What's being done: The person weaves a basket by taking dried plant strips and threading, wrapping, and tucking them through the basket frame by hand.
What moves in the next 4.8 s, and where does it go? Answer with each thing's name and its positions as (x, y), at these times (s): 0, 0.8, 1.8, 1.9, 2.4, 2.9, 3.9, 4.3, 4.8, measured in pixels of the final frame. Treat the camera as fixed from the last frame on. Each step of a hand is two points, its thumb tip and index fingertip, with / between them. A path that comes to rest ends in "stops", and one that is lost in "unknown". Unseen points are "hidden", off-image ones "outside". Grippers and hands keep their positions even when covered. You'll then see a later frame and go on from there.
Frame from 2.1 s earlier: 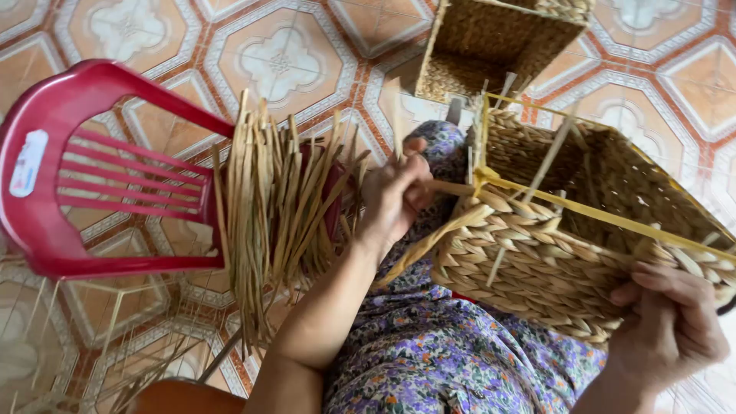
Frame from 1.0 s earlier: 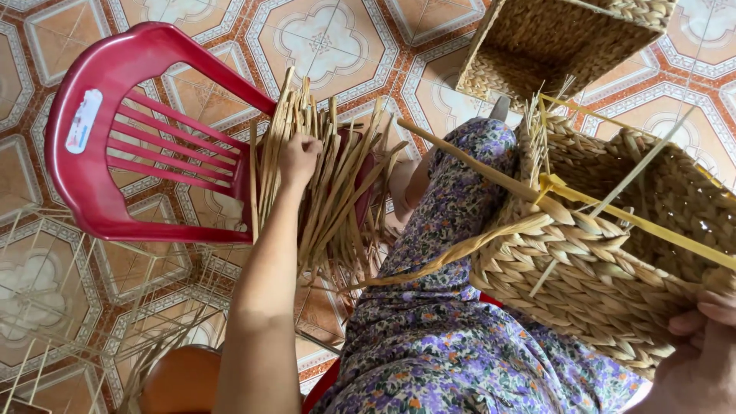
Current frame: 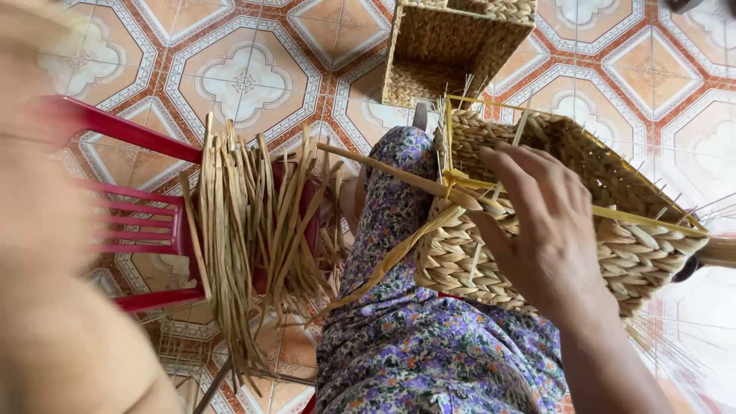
partly woven basket with yellow wire frame: (552, 213) (549, 205) (547, 204) (557, 205) (595, 217) (507, 213) (475, 184) (476, 182) (462, 183)
long wide dried plant strip: (231, 216) (291, 229) (286, 179) (280, 208) (494, 187) (477, 266) (470, 265) (481, 279) (476, 275)
thin twisted dried plant strip: (389, 262) (389, 262) hidden hidden (426, 182) (567, 249) (582, 239) (582, 241) (576, 236)
short stiff dried plant strip: (382, 168) (382, 168) (382, 168) (403, 166) (516, 157) (494, 222) (546, 216) (472, 231) (478, 235)
left hand: (221, 160)/(207, 114) (437, 192)/(442, 181) (432, 203)/(428, 186) (437, 201)/(429, 190) (431, 127)/(439, 125) (377, 141)/(371, 130) (565, 196)/(608, 207) (574, 205)/(580, 208) (583, 209)/(588, 199)
right hand: (478, 207)/(498, 155) (465, 190)/(460, 145) (462, 202)/(452, 158) (460, 203)/(455, 161) (673, 199)/(701, 204) (678, 216)/(682, 216) (620, 222)/(629, 203) (595, 215)/(599, 198) (592, 210)/(596, 205)

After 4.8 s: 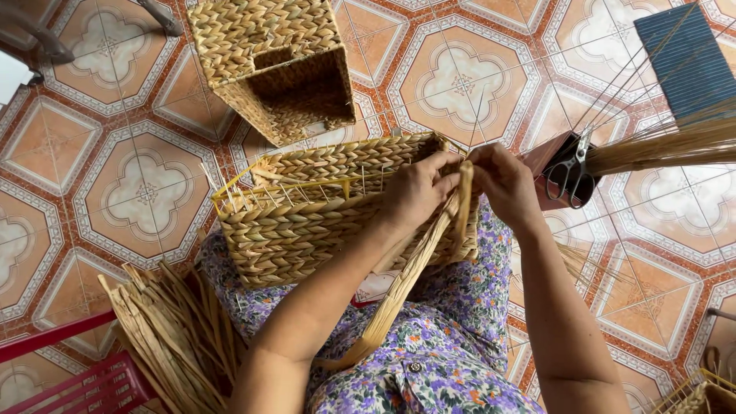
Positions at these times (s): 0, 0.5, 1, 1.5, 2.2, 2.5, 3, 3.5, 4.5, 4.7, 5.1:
long wide dried plant strip: (400, 290) (411, 297) (415, 295) (343, 263) (423, 188) (309, 204) (259, 242) (264, 247) (258, 245) (255, 251) (271, 281)
thin twisted dried plant strip: (465, 207) (431, 225) (319, 235) (302, 247) (334, 280) hidden hidden hidden hidden hidden hidden
short stiff dried plant strip: (397, 237) (405, 236) (412, 234) hidden hidden hidden hidden hidden hidden hidden hidden
left hand: (459, 178)/(460, 164) (435, 199)/(417, 165) (377, 209)/(378, 184) (424, 198)/(425, 198) (443, 177)/(435, 179) (435, 193)/(421, 163) (382, 203)/(378, 202) (414, 202)/(412, 197) (439, 176)/(437, 180) (440, 193)/(437, 188) (394, 197)/(381, 194)
right hand: (470, 171)/(471, 164) (456, 177)/(455, 170) (463, 171)/(464, 165) (459, 195)/(449, 168) (464, 170)/(463, 167) (456, 178)/(446, 169) (451, 171)/(451, 164) (453, 191)/(443, 169) (451, 176)/(454, 174) (444, 175)/(442, 169) (441, 185)/(430, 175)

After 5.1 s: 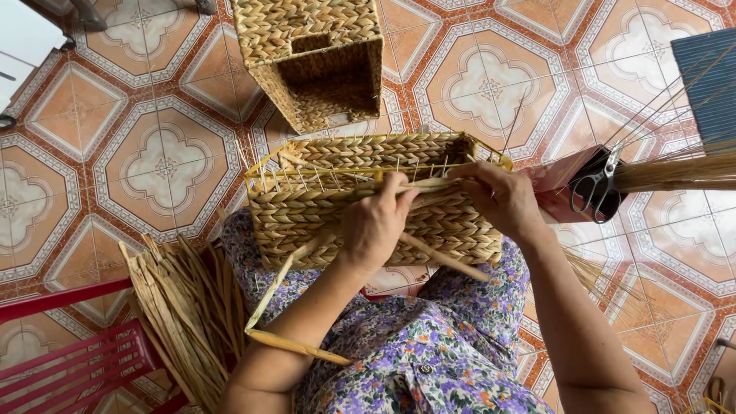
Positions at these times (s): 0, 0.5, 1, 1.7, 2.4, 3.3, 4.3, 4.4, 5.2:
long wide dried plant strip: (287, 265) (322, 251) (341, 258) (362, 192) (436, 205) (272, 209) hidden hidden hidden
left hand: (418, 191)/(405, 187) (298, 235)/(288, 249) (459, 249)/(457, 215) (375, 185)/(385, 209) (454, 175)/(451, 173) (345, 198)/(339, 190) (393, 189)/(404, 198) (351, 142)/(384, 165) (433, 189)/(426, 192)
right hand: (466, 184)/(455, 173) (465, 177)/(467, 169) (469, 179)/(467, 166) (450, 197)/(445, 177) (470, 179)/(468, 172) (452, 177)/(456, 168) (435, 193)/(438, 176) (442, 182)/(450, 174) (451, 176)/(454, 167)

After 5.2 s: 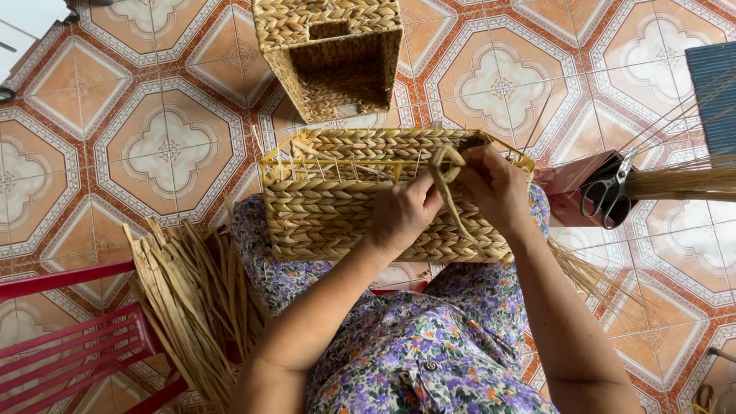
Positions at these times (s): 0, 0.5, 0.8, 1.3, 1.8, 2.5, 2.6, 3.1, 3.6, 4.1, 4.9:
long wide dried plant strip: hidden hidden hidden hidden (415, 183) (353, 229) (322, 227) (442, 270) (317, 243) (332, 264) (533, 195)
left hand: (445, 186)/(437, 188) (454, 183)/(451, 175) (442, 199)/(432, 176) (450, 223)/(432, 195) (405, 188)/(403, 184) (373, 159)/(387, 174) (355, 141)/(382, 152) (431, 177)/(429, 173) (383, 193)/(382, 190) (417, 197)/(407, 189) (424, 185)/(424, 176)
right hand: (463, 173)/(467, 164) (467, 172)/(468, 163) (448, 178)/(447, 170) (453, 173)/(452, 161) (435, 192)/(433, 171) (438, 186)/(445, 174) (439, 181)/(447, 175) (452, 172)/(452, 163) (438, 184)/(435, 173) (463, 176)/(455, 169) (439, 179)/(433, 163)

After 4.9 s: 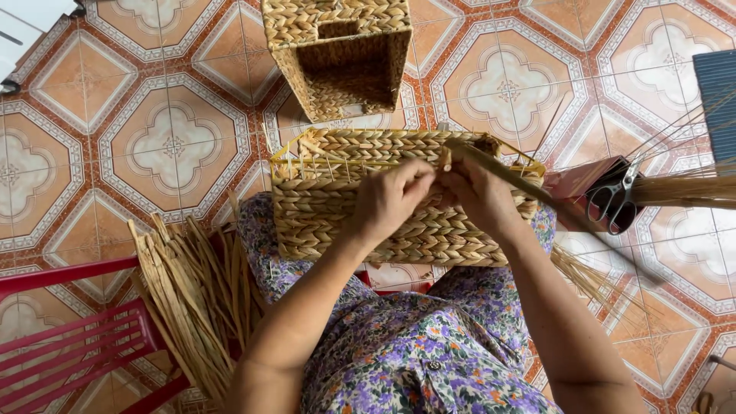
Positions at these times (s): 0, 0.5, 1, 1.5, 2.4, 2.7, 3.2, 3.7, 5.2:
long wide dried plant strip: (541, 195) (363, 258) (368, 220) (374, 181) (309, 180) (334, 246) (454, 290) (433, 257) (378, 179)
left hand: (431, 182)/(431, 173) (374, 192)/(369, 188) (409, 185)/(408, 177) (414, 224)/(401, 209) (384, 202)/(358, 180) (422, 177)/(413, 151) (420, 190)/(419, 177) (424, 195)/(416, 178) (374, 184)/(373, 179)
right hand: (446, 177)/(440, 161) (432, 180)/(429, 173) (442, 177)/(438, 165) (418, 177)/(420, 163) (433, 200)/(418, 171) (429, 196)/(428, 183) (424, 150)/(411, 149) (421, 166)/(409, 168) (419, 177)/(408, 160)

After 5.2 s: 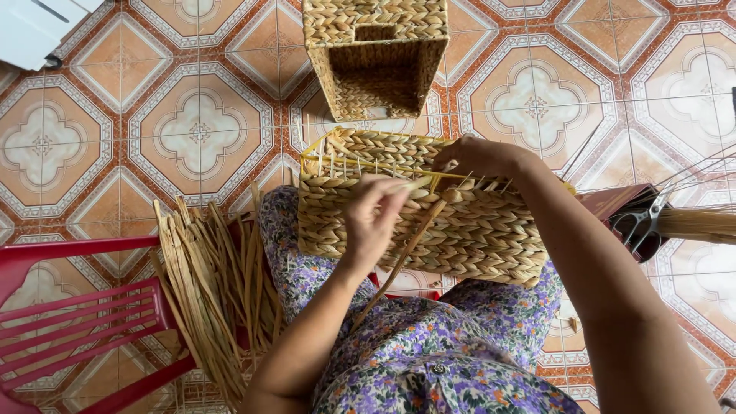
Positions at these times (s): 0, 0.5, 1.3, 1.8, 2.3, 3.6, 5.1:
partly woven basket with yellow wire frame: (425, 207) (426, 207) (431, 204) (436, 204) (444, 202) (448, 200) (451, 203)
long wide dried plant strip: (408, 185) (318, 270) (286, 240) (292, 244) (310, 250) (350, 231) (347, 257)
left hand: (403, 190)/(402, 185) (182, 309)/(205, 295) (349, 200)/(342, 196) (348, 216)/(342, 208) (402, 302)/(400, 299) (438, 202)/(432, 210) (381, 194)/(391, 202)
right hand: (443, 187)/(433, 169) (449, 146)/(445, 142) (502, 208)/(502, 195) (569, 220)/(562, 202) (582, 212)/(574, 199) (449, 192)/(447, 184) (426, 197)/(429, 190)

